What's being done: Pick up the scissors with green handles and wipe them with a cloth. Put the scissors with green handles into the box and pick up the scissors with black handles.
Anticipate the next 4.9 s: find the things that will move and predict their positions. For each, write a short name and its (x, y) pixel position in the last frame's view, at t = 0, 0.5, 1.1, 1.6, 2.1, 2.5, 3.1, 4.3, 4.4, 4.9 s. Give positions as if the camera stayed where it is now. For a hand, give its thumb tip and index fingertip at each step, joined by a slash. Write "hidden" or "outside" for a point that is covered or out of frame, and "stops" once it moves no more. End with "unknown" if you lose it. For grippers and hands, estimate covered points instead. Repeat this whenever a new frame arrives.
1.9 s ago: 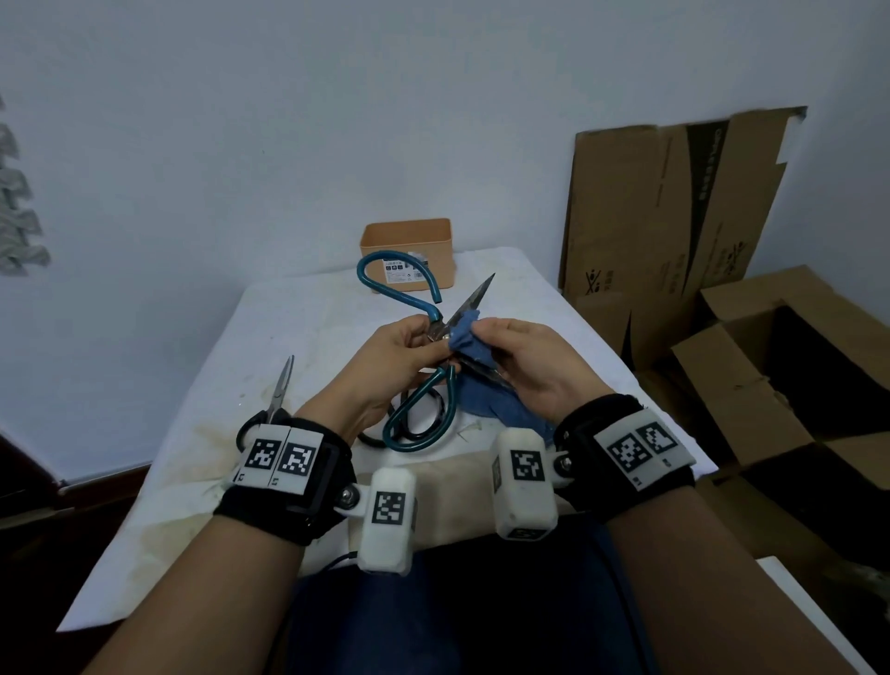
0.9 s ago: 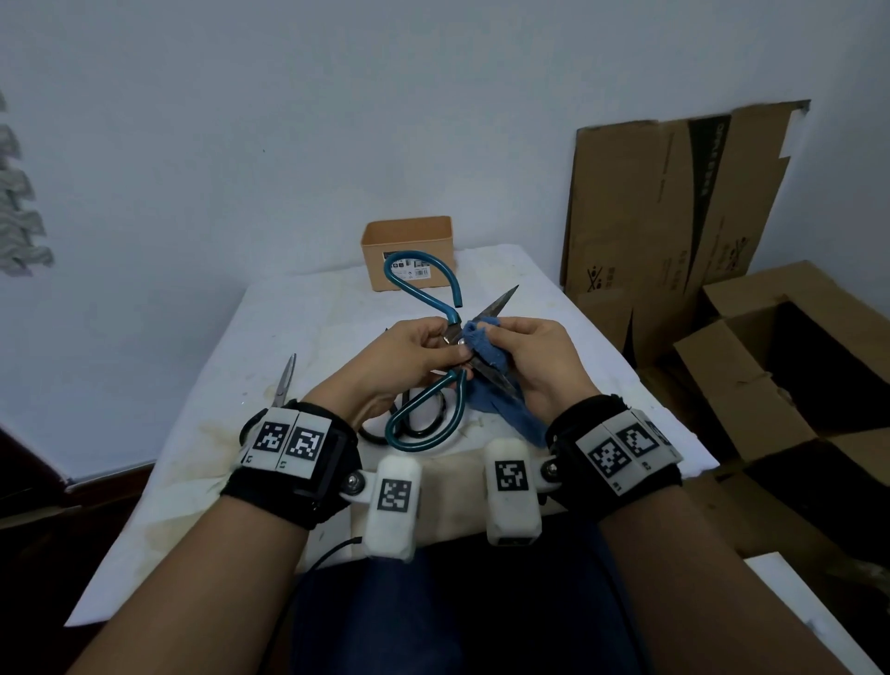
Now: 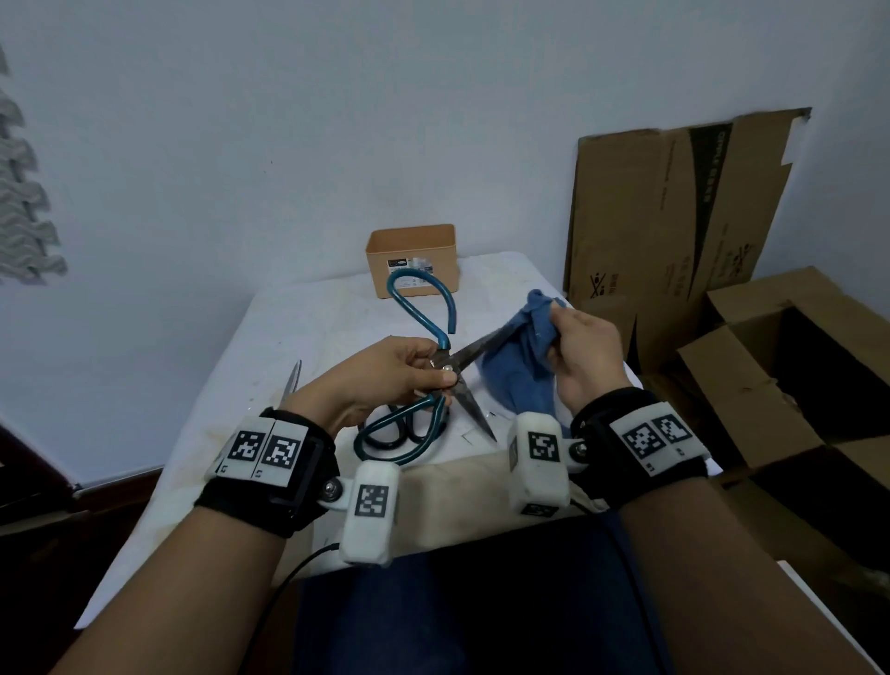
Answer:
green-handled scissors: (444, 362) (452, 349) (417, 318) (407, 269) (429, 260) (437, 254) (428, 236) (429, 235) (430, 235) (442, 235)
blue cloth: (523, 359) (491, 381) (511, 351) (490, 376) stops
left hand: (455, 377)/(455, 376) (465, 368)/(470, 361) (424, 326)/(428, 322) (383, 274)/(384, 266) (414, 275)/(398, 251) (422, 302)/(425, 307) (397, 268)/(408, 279) (354, 258)/(361, 261) (354, 261)/(361, 266) (384, 363)/(372, 369)
right hand: (546, 309)/(536, 312) (483, 335)/(474, 341) (540, 306)/(530, 313) (485, 243)/(446, 290) (501, 258)/(476, 264) (501, 250)/(474, 256) (485, 249)/(471, 253) (444, 226)/(443, 224) (446, 229)/(445, 226) (447, 258)/(443, 258)

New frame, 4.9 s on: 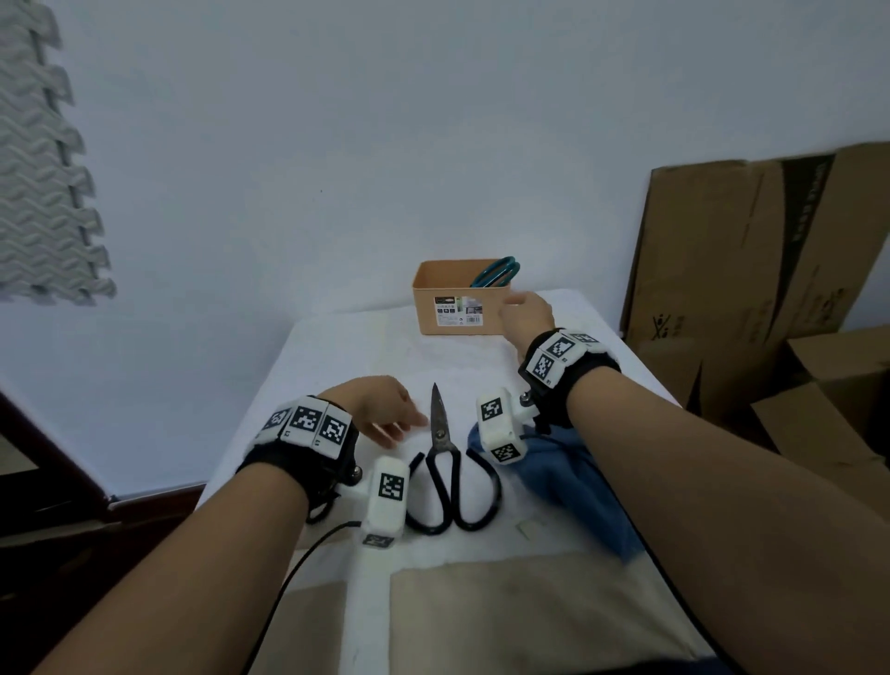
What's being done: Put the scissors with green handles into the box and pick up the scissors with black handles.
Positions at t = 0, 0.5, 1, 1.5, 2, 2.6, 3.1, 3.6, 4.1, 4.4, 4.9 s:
large black-handled scissors: (442, 445) (440, 442) (473, 386) (511, 406) (500, 445) (417, 412) (373, 394) (401, 390) (422, 393) stops
blue cloth: (567, 477) (567, 477) (567, 477) (567, 477) (567, 477) (567, 477) (532, 454) (552, 426) (578, 467) (578, 467) (577, 454)
left hand: (427, 421)/(414, 426) (408, 449)/(412, 460) (440, 411)/(434, 409) (465, 430)/(463, 434) (483, 464)/(492, 472) (414, 405)/(420, 422) (371, 384)/(376, 403) (400, 382)/(404, 401) (420, 387)/(420, 403) stops
right hand: (504, 305)/(498, 303) (535, 371)/(521, 369) (506, 411)/(503, 428) (580, 403)/(568, 433) (576, 417)/(568, 461) (582, 396)/(569, 391) (505, 447)/(513, 437) (574, 345)/(544, 356) (640, 389)/(636, 353) (578, 416)/(554, 389) (569, 393)/(587, 405)

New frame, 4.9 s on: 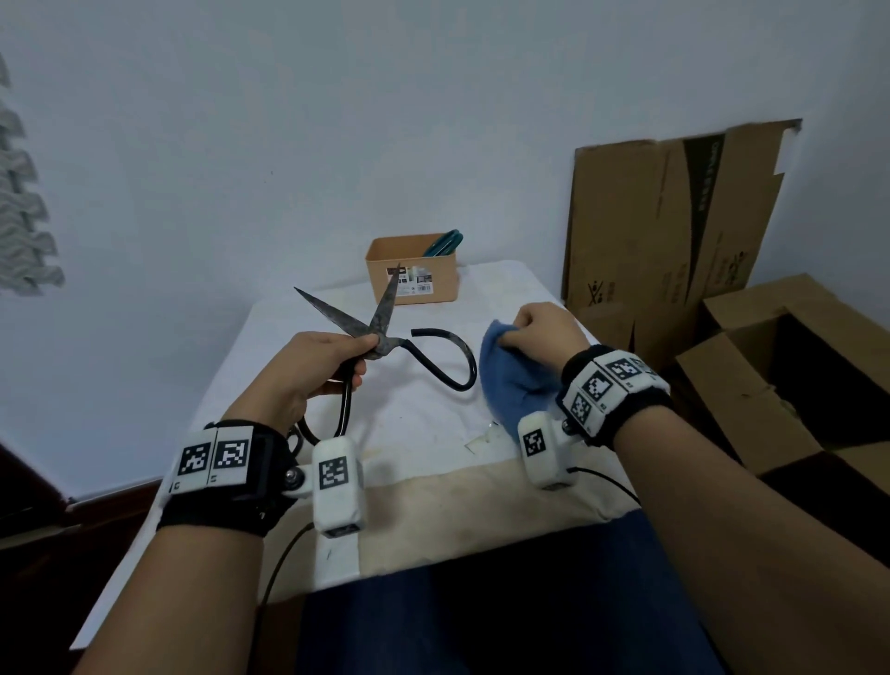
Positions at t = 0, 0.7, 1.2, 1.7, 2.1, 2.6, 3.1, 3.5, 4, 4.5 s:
large black-handled scissors: (378, 342) (431, 388) (440, 413) (449, 410) (446, 409) (452, 403) (445, 410) (446, 408) (448, 402) (451, 398)
blue cloth: (510, 379) (504, 373) (522, 403) (539, 383) (537, 381) (541, 380) (500, 398) (523, 388) (519, 387) (505, 389)
left hand: (376, 336)/(377, 353) (424, 379)/(423, 404) (434, 405)/(435, 429) (448, 411)/(444, 433) (449, 411)/(443, 434) (457, 408)/(444, 434) (450, 412)/(442, 434) (451, 409)/(442, 433) (459, 409)/(438, 430) (459, 406)/(437, 430)
right hand: (504, 334)/(518, 341) (485, 331)/(484, 322) (460, 391)/(459, 380) (453, 388)/(473, 375) (447, 396)/(474, 405) (455, 374)/(480, 385) (484, 354)/(497, 371) (452, 385)/(464, 382) (456, 377)/(488, 400) (462, 362)/(496, 393)

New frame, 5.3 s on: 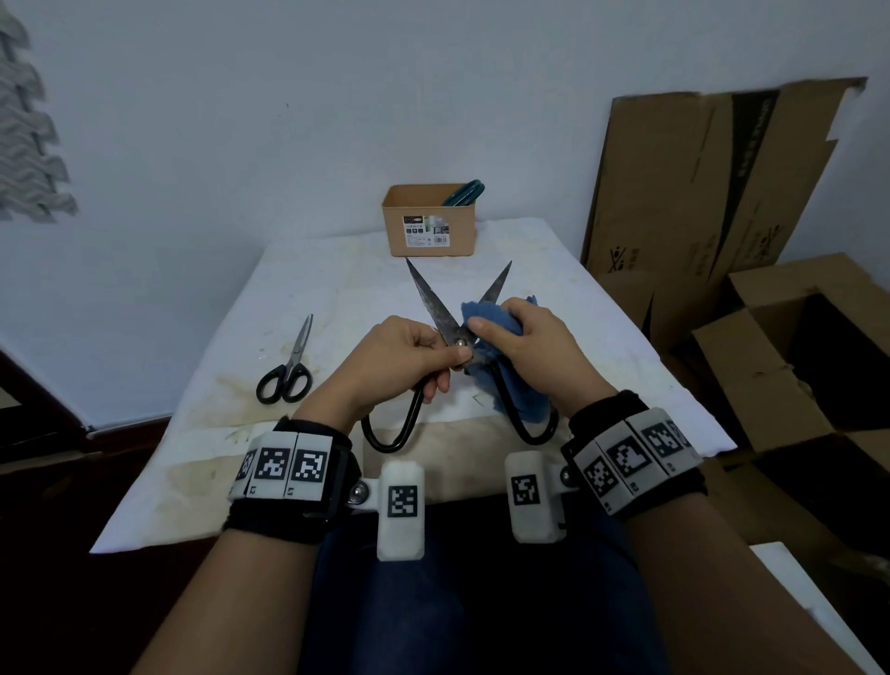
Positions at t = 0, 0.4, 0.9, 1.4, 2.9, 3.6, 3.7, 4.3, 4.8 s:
left hand: (472, 350)/(452, 374) (473, 350)/(449, 367) (477, 354)/(446, 381) (470, 350)/(446, 375) (476, 369)/(438, 389) (472, 346)/(456, 369) stops
right hand: (475, 316)/(506, 336) (473, 312)/(507, 335) (516, 279)/(510, 312) (480, 310)/(490, 316) (518, 277)/(528, 303) (480, 299)/(491, 294) (468, 309)/(478, 305) (474, 302)/(493, 301) (478, 313)/(490, 337)

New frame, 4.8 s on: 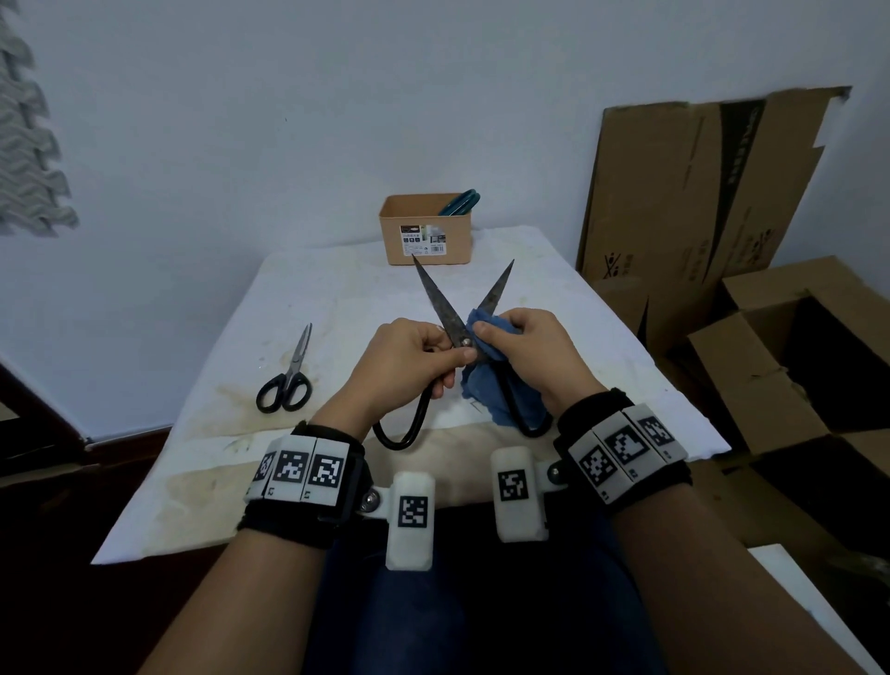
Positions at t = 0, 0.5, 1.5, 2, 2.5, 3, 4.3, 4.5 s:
large black-handled scissors: (466, 344) (462, 346) (466, 357) (458, 343) (439, 326) (491, 283) (426, 321) (431, 332)
blue cloth: (498, 373) (498, 376) (523, 358) (534, 356) (508, 378) (515, 363) (518, 334) (499, 353)
left hand: (471, 351)/(455, 372) (468, 353)/(448, 373) (476, 366)/(444, 388) (465, 350)/(445, 371) (443, 325)/(432, 349) (429, 297)/(450, 316) (419, 314)/(429, 324) (425, 327)/(437, 337)
right hand: (474, 321)/(486, 343) (475, 326)/(483, 340) (511, 297)/(518, 322) (540, 296)/(546, 317) (480, 333)/(484, 356) (523, 314)/(513, 318) (527, 282)/(528, 259) (486, 314)/(489, 290)

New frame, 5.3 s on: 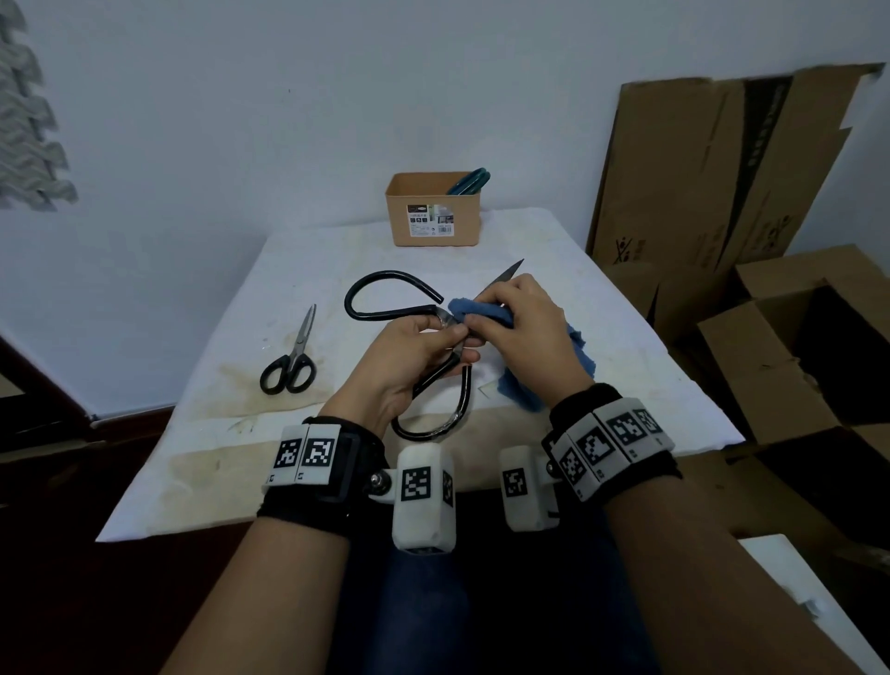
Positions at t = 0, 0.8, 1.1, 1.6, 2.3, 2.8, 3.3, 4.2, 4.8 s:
large black-handled scissors: (452, 322) (466, 318) (469, 320) (452, 317) (386, 283) (377, 286) (355, 289) (424, 300) (446, 303)
blue cloth: (523, 359) (519, 351) (522, 346) (547, 327) (506, 266) (485, 355) (466, 358) (524, 335) (559, 330)
left hand: (465, 329)/(468, 331) (477, 323)/(466, 317) (480, 323)/(472, 322) (455, 316)/(459, 318) (387, 285)/(396, 286) (375, 288)/(384, 289) (354, 291)/(363, 291) (421, 301)/(427, 307) (452, 299)/(458, 306)
right hand: (465, 313)/(471, 312) (487, 287)/(511, 317) (510, 279)/(522, 312) (555, 250)/(569, 237) (545, 201)/(549, 161) (508, 310)/(496, 296) (448, 326)/(456, 330) (519, 263)/(502, 242) (468, 291)/(477, 279)

